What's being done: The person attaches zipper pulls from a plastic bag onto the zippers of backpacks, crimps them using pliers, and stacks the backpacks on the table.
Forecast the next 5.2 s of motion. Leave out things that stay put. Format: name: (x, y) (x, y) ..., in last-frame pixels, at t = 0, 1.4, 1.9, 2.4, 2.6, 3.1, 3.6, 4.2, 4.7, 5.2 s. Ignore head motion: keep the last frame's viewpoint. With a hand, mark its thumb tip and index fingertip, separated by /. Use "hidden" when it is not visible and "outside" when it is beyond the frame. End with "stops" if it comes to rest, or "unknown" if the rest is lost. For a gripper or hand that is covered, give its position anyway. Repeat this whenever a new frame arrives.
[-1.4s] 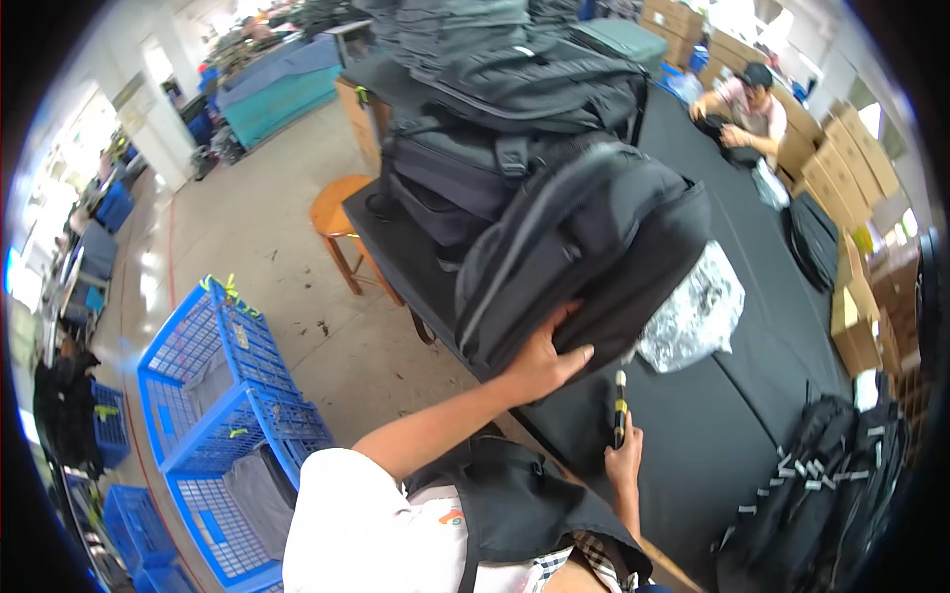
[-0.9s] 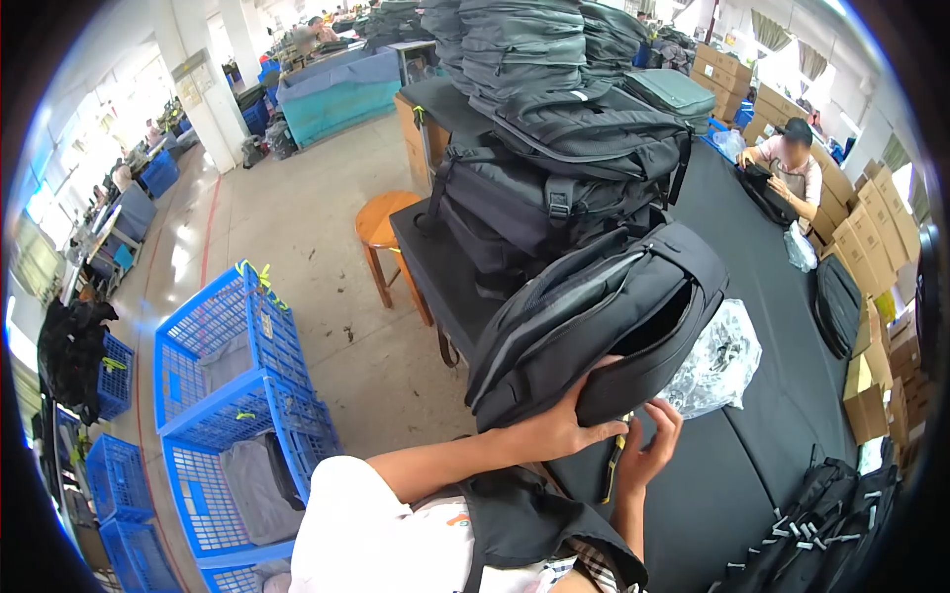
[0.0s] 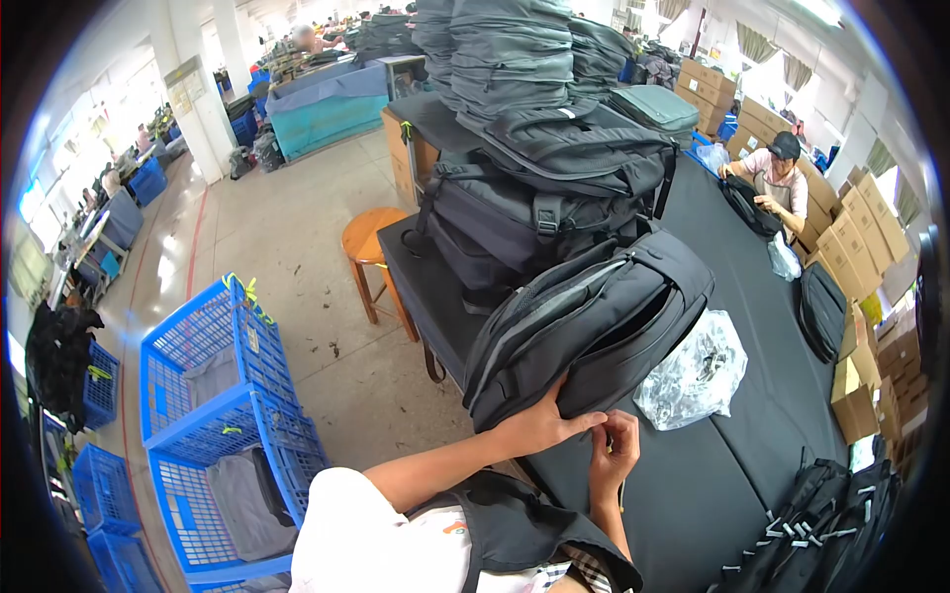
black backpack: (588, 332) (603, 345) (637, 376) (624, 367) (620, 366) (612, 344) (618, 331) (585, 346) (607, 336) (623, 314)
left hand: (602, 422)/(573, 358) (554, 416)/(563, 421) (601, 400)/(648, 386) (698, 293)/(701, 264) (683, 270)/(680, 241) (670, 263)/(670, 237) (671, 264)/(671, 235) (661, 248)/(662, 227) (663, 242)/(663, 225) (664, 239)/(663, 222)
right hand: (596, 425)/(606, 421) (613, 419)/(639, 395) (640, 416)/(662, 394) (646, 385)/(655, 352) (652, 342)/(662, 331) (607, 337)/(613, 318) (591, 292)/(599, 284) (650, 342)/(653, 324) (712, 370)/(712, 367) (712, 362)/(716, 360)

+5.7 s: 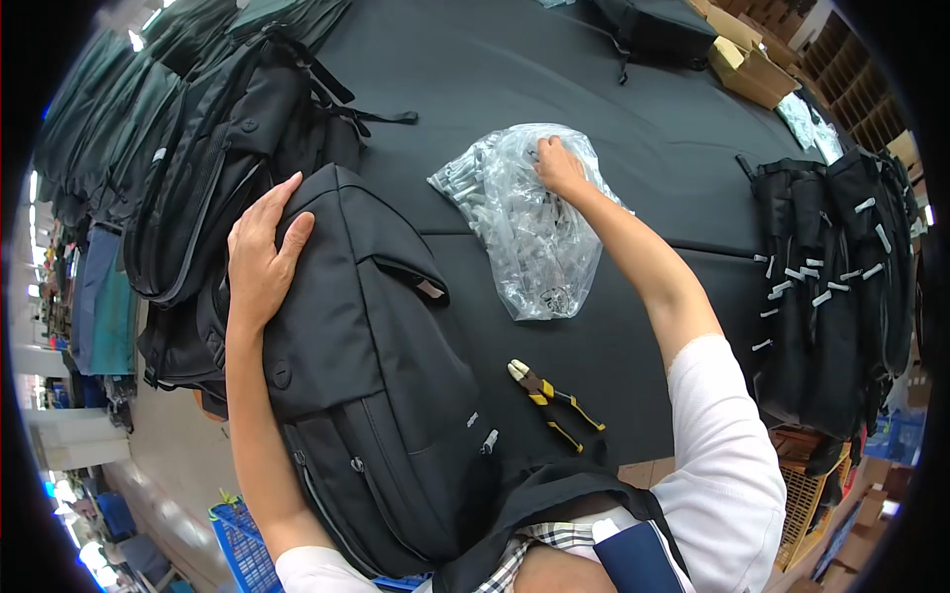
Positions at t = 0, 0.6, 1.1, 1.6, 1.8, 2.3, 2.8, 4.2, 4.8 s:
black backpack: (371, 371) (375, 372) (365, 394) (338, 533) (323, 537) (330, 500) (324, 501) (432, 470) (427, 477)
white-wrapped zipper pull: hidden (574, 169) hidden hidden hidden hidden hidden hidden (561, 463)
right hand: (541, 165)/(542, 151) (568, 172)/(567, 175) (563, 200)/(561, 183) (395, 459)/(376, 454) (374, 539)/(358, 543) (390, 538)/(385, 542) (394, 548)/(396, 552) (538, 495)/(531, 491) (584, 481)/(596, 470)

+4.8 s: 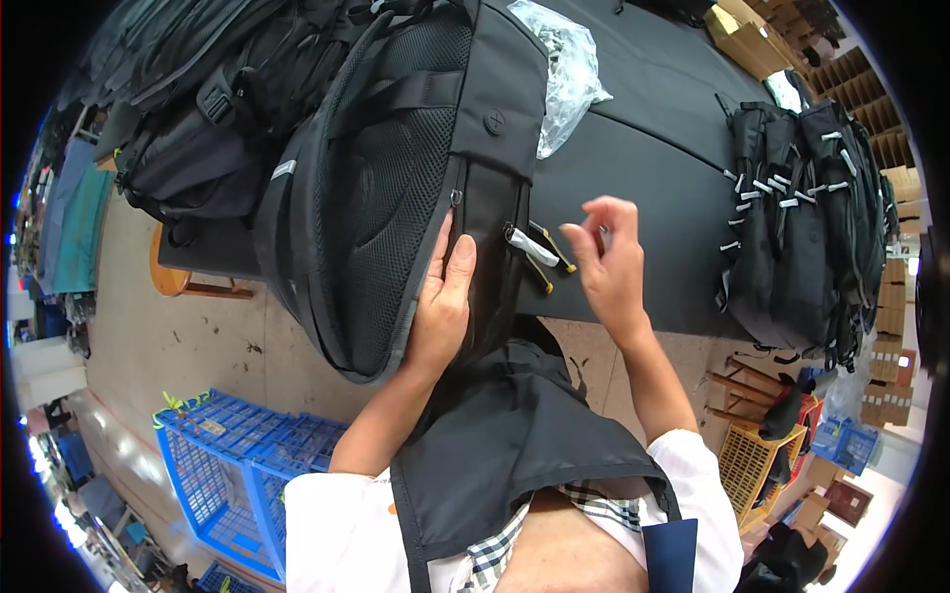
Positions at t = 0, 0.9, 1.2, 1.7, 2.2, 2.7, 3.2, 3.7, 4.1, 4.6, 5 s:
black backpack: (404, 185) (403, 190) (351, 211) (323, 242) (360, 207) (360, 191) (436, 184) (441, 180) (441, 178) (434, 178) (428, 181)
yellow and black pliers: (546, 255) (546, 255) (546, 255) (544, 256) (542, 257) (540, 257) (605, 276) (525, 317) (525, 285) (524, 278) (529, 278)
white-wrapped zipper pull: (604, 237) (495, 193) (465, 219) (405, 277) (489, 240) stops
left hand: (464, 241)/(461, 213) (472, 246)/(464, 214) (464, 252)/(463, 220) (445, 249)/(456, 217) (407, 237)/(445, 221) (415, 236)/(454, 228) (493, 243)/(496, 221) (490, 244)/(511, 245) (492, 243)/(509, 232) (491, 244)/(507, 238) (503, 245)/(501, 230)
right hand: (573, 227)/(587, 211) (496, 194)/(498, 186) (458, 199)/(461, 199) (422, 300)/(404, 237) (555, 250)/(571, 218) (537, 272)/(551, 236) (579, 363)/(569, 300) (565, 415)/(521, 345) (559, 392)/(522, 317) (555, 381)/(519, 313) (551, 372)/(504, 339)

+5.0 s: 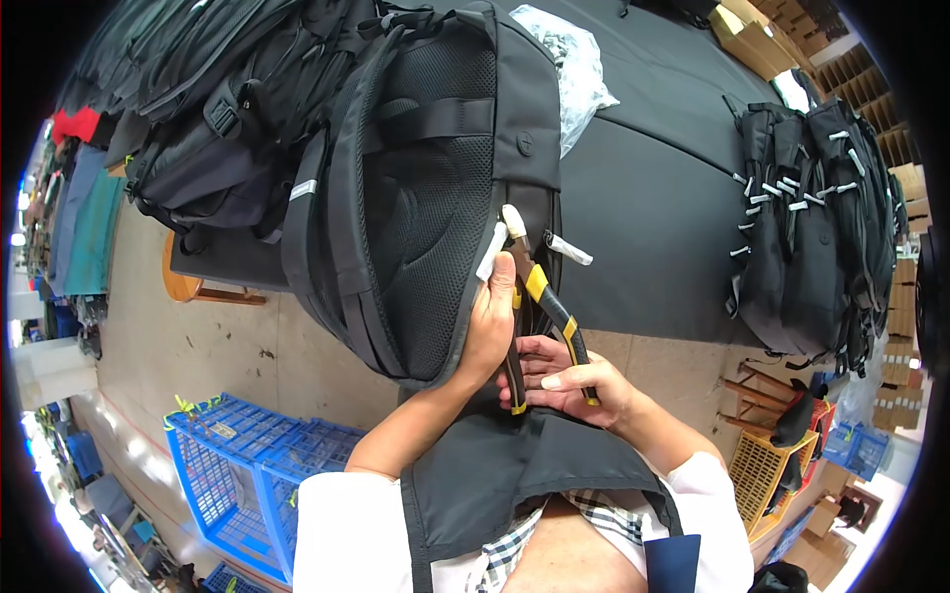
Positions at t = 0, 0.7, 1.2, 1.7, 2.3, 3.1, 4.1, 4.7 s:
black backpack: (430, 193) (425, 196) (426, 182) (444, 173) (437, 175) (432, 176) (402, 138) (876, 165)
yellow and black pliers: (533, 288) (531, 289) (558, 333) (551, 301) (557, 281) (561, 286) (549, 251) (595, 282)
left hand: (505, 256)/(505, 240) (504, 257)/(504, 240) (509, 237)/(465, 209) (502, 229)/(496, 234) (502, 240)/(492, 219) (488, 241)/(479, 214) (330, 152)/(330, 135) unknown
right hand: (553, 383)/(508, 349) (549, 392)/(504, 351) (595, 433)/(546, 368) (566, 400)/(544, 327) (578, 381)/(550, 312) (587, 389)/(528, 331) (517, 298)/(541, 252) (652, 316)/(596, 266)

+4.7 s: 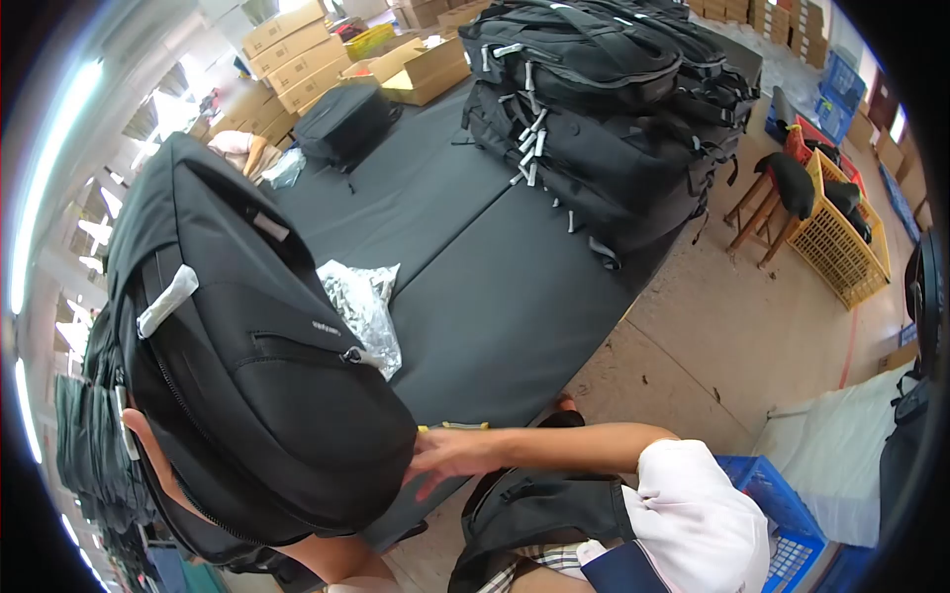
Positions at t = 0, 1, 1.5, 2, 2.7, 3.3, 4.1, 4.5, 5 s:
black backpack: (245, 356) (420, 116) (594, 136) (650, 74) (636, 65) (621, 65) (559, 69) stops
black backpack: (202, 470) (202, 470) (202, 470) (202, 470) (202, 470) (202, 470) (202, 470) (202, 470) (157, 429)
yellow and black pliers: (450, 427) (450, 427) (450, 427) (450, 427) (450, 427) (450, 427) (450, 427) (411, 442) (404, 428)
left hand: (130, 430)/(173, 372) (344, 216)/(368, 168) (361, 297)/(375, 275) (509, 108)/(541, 96) (534, 47)/(542, 48) (505, 42)/(513, 25) (219, 412)/(191, 402) (189, 508)/(195, 508) (144, 465)/(148, 473)
right hand: (411, 456)/(384, 453) (611, 155)/(571, 157) (673, 215)/(641, 219) (688, 141)/(669, 151) (727, 150)/(721, 149) (690, 126)/(710, 124) (500, 385)/(477, 366) (435, 454)/(408, 445) (428, 452)/(398, 438)

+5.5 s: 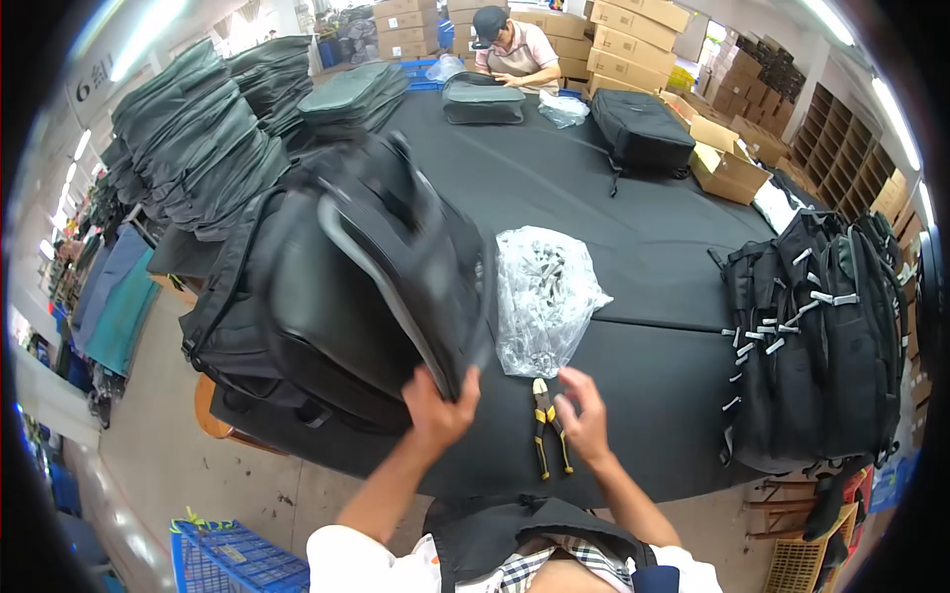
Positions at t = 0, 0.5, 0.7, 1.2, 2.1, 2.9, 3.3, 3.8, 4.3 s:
black backpack: (378, 282) (416, 370) (439, 376) (473, 380) (486, 394) (525, 392) (505, 401) (498, 391) (470, 393)
left hand: (474, 370)/(447, 361) (496, 512)/(486, 498) (503, 520)/(503, 508) (515, 510)/(525, 492) (501, 403)/(493, 347) (550, 245)/(524, 208) (536, 241)/(511, 210) (520, 239)/(499, 208) (488, 222)/(476, 210)

